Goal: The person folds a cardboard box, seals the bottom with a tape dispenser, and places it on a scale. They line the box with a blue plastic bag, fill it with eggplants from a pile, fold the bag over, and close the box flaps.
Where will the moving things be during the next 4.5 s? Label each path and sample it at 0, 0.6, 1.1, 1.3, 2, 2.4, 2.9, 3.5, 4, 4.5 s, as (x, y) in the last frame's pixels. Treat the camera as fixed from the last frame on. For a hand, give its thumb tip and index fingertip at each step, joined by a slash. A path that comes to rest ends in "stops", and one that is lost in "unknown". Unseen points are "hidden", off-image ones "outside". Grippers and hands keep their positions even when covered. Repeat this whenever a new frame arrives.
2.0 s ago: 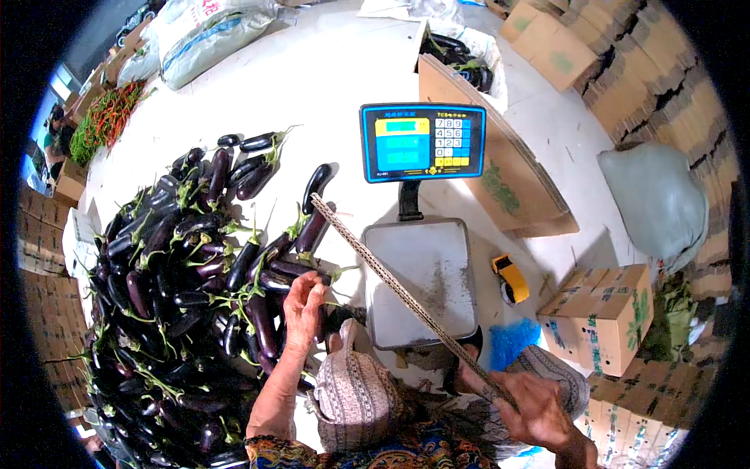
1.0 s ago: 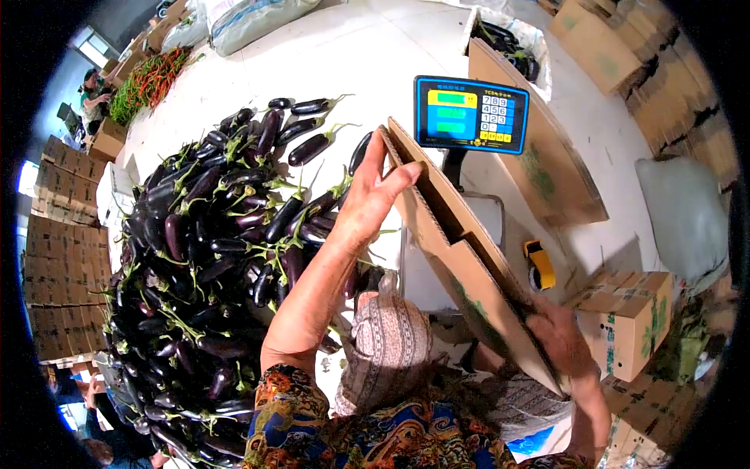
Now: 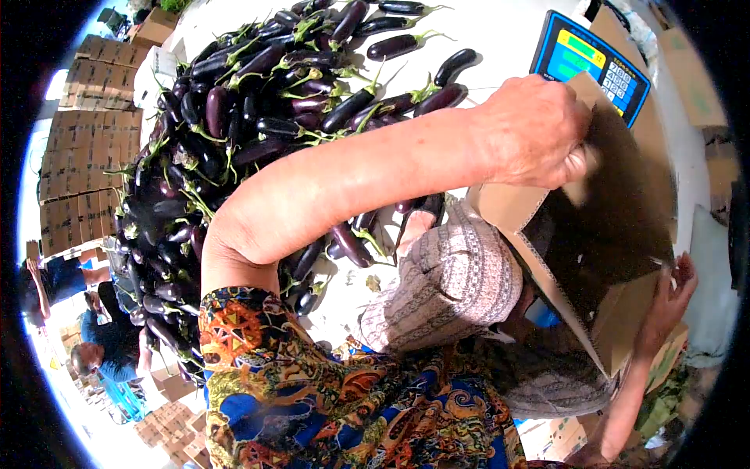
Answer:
cardboard box: (586, 229) (592, 225) (608, 235) (602, 237) (615, 243) (612, 258) (606, 269) (600, 256) (601, 243) (588, 247)
left hand: (571, 146)/(564, 128) (549, 140)/(570, 106) (573, 146)/(582, 114) (550, 149)/(568, 121) (579, 160)/(591, 117) (595, 228)/(596, 182) (601, 204)/(614, 192) (553, 294)/(585, 233) (579, 168)/(565, 121) (586, 130)/(576, 122)
right hand: (672, 266)/(682, 255) (654, 236)/(661, 223) (646, 239)/(650, 227) (648, 237)/(650, 224) (532, 299)/(542, 287) (517, 322)/(536, 298) (607, 289)/(621, 295) (562, 250)/(571, 209) (652, 236)/(672, 221) (580, 289)/(625, 248)

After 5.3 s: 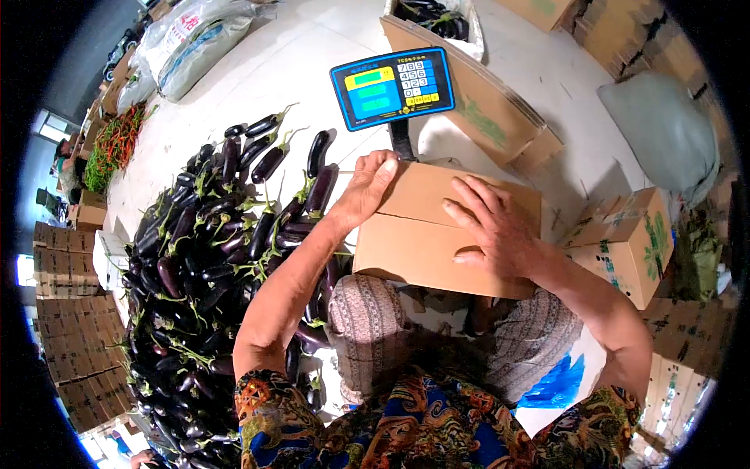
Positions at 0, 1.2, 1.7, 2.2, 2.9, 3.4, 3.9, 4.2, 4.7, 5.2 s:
cardboard box: (445, 229) (432, 232) (425, 234) (423, 235) (419, 260) (427, 249) (431, 234) stops
yellow tape dispenser: (535, 219) (535, 219) (535, 219) (535, 219) (508, 208) (577, 209) (489, 194) (465, 206) (445, 208) (454, 206)
left hand: (394, 162)/(395, 162) (403, 169)/(390, 149) (391, 163)/(389, 155) (402, 169)/(390, 152) (396, 160)/(394, 158) (392, 163)/(390, 158) (387, 172)/(394, 159) (375, 164)/(371, 146) (392, 186)/(400, 205) (383, 185)/(382, 202)
right hand: (460, 259)/(453, 203) (487, 211)/(503, 180) (522, 196)/(515, 177) (518, 201)/(527, 181) (508, 219)/(521, 206) (575, 220)/(578, 200) (486, 238)/(500, 188) (470, 240)/(475, 188) (453, 241)/(459, 186) (454, 251)/(470, 190)

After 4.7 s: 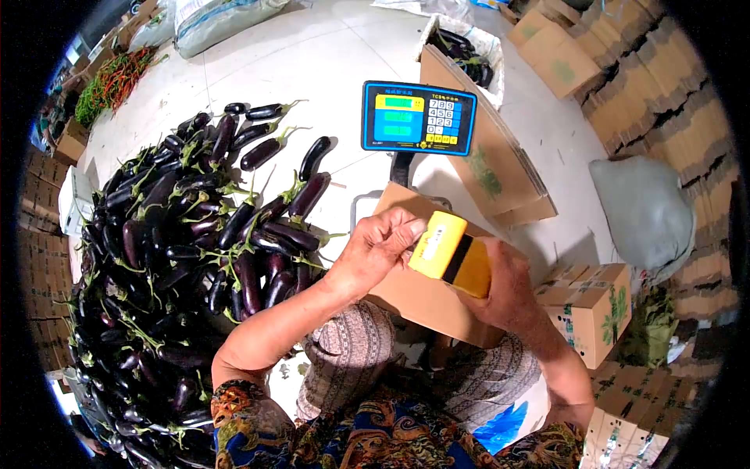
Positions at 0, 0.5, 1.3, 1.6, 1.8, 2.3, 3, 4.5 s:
yellow tape dispenser: (452, 254) (459, 253) (467, 252) (437, 252) (420, 247) (422, 246) (425, 248) (517, 303)
left hand: (421, 226)/(419, 245) (404, 220)/(397, 235) (334, 191)/(334, 201) (312, 194)/(310, 211) (318, 201)/(317, 218) (360, 228)/(356, 233) (363, 212)/(370, 215) (416, 194)/(410, 185)
right hand: (456, 287)/(476, 240) (456, 297)/(483, 245) (456, 284)/(481, 241) (440, 280)/(457, 238) (431, 276)/(445, 232) (422, 274)/(438, 234) (427, 272)/(439, 232) (526, 328)/(544, 295)

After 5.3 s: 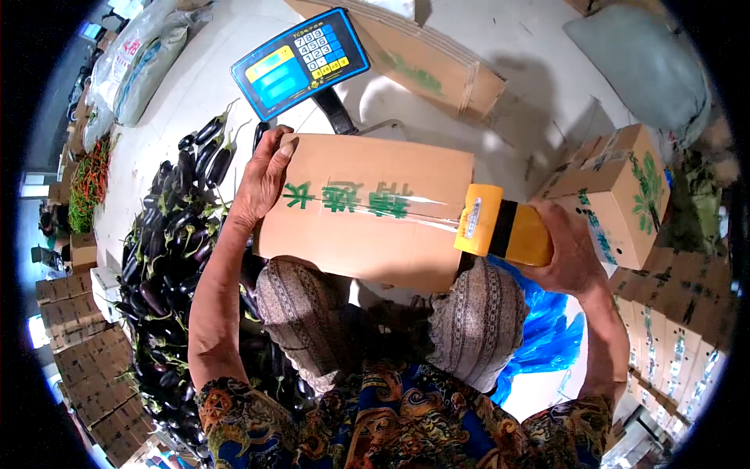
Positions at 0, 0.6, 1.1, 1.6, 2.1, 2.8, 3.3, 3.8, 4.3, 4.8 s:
cardboard box: (363, 211) (365, 211) (369, 210) (380, 201) (390, 192) (374, 197) (339, 183) (367, 221) (360, 223) (382, 203)
yellow tape dispenser: (502, 226) (498, 229) (514, 237) (497, 207) (495, 189) stops
left hand: (292, 144)/(291, 135) (292, 145)/(290, 133) (291, 145)/(291, 131) (294, 142)/(293, 130) (291, 140)/(289, 127) (276, 141)/(274, 137) (240, 160)/(262, 167) (207, 219)/(239, 183) (223, 226)/(237, 181) (318, 189)/(309, 170)
right hand: (514, 256)/(527, 208) (506, 257)/(515, 214) (515, 248)/(521, 231) (488, 205)/(490, 200) (493, 182)/(500, 181) (438, 180)/(444, 159) (434, 163)/(416, 160) (542, 130)/(513, 111) (370, 333)/(364, 333) (395, 190)/(421, 153)

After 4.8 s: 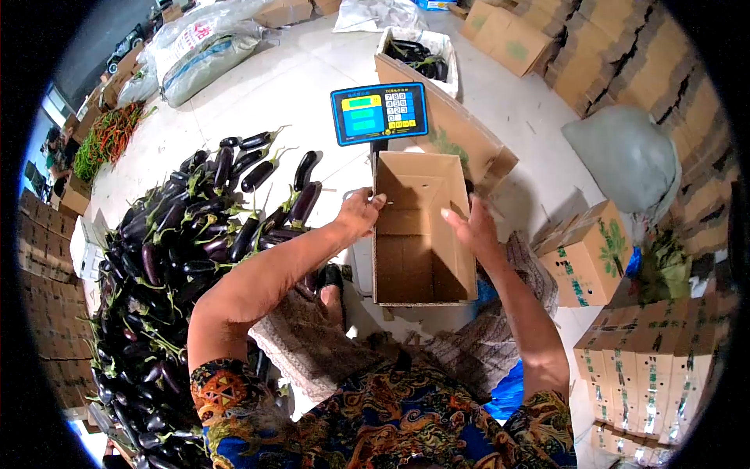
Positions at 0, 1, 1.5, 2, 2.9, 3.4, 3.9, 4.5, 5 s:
cardboard box: (422, 229) (406, 242) (437, 256) (401, 259) (420, 222) stops
blue plastic bag: hidden hidden hidden hidden (508, 387) (513, 390) (554, 358) (532, 249) (414, 206)
left hand: (380, 205)/(370, 192) (337, 201)/(343, 211) (367, 225)/(365, 216) (324, 248)/(327, 237) (291, 258)/(288, 250) (287, 241)/(285, 234) (391, 187)/(393, 169) (544, 238)/(548, 219) (458, 225)/(440, 160)
right hand: (446, 210)/(464, 193) (437, 216)/(441, 212) (437, 235)/(440, 234) (482, 212)/(481, 204) (504, 386)/(512, 395) (519, 387)/(515, 397) (568, 341)/(567, 347) (547, 307)/(555, 280) (498, 222)/(496, 203)

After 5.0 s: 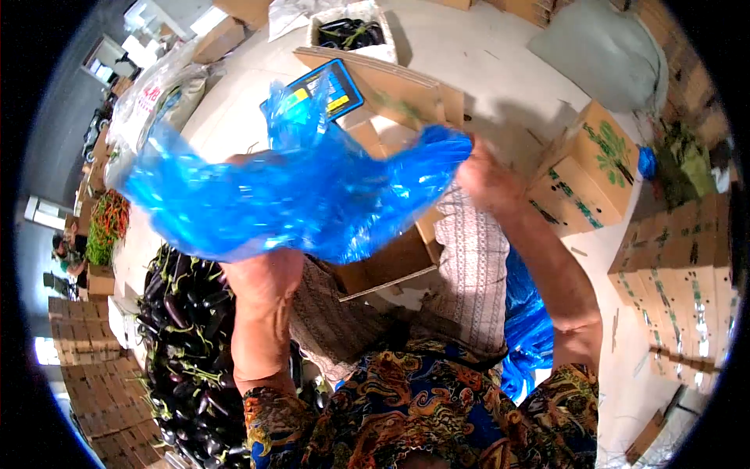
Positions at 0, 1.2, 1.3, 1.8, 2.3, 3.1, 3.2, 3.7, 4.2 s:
blue plastic bag: (299, 193) (381, 201) (386, 201) (416, 197) (394, 209) (410, 205) (409, 208) (405, 211) (373, 215)
curved dark eggplant: (297, 294) (297, 294) (297, 294) (297, 294) (296, 297) (267, 314) stops
long purple eggplant: (271, 294) (271, 294) (271, 294) (271, 294) (271, 294) (281, 293) (286, 294) (295, 283) (314, 318)
left hand: (261, 214)/(241, 159) (451, 269)/(448, 259) (456, 293)/(453, 281) (279, 318)/(272, 312) (311, 310)/(290, 302) (304, 318)/(289, 308) (307, 327)/(294, 315) (305, 299)/(280, 292) (318, 329)/(294, 319)
right hand: (436, 167)/(428, 148) (384, 154)/(389, 150) (386, 146)/(392, 144) (394, 181)/(407, 168) (381, 206)/(395, 190) (408, 210)/(415, 188) (406, 210)/(412, 188) (396, 211)/(399, 192) (366, 222)/(375, 204)

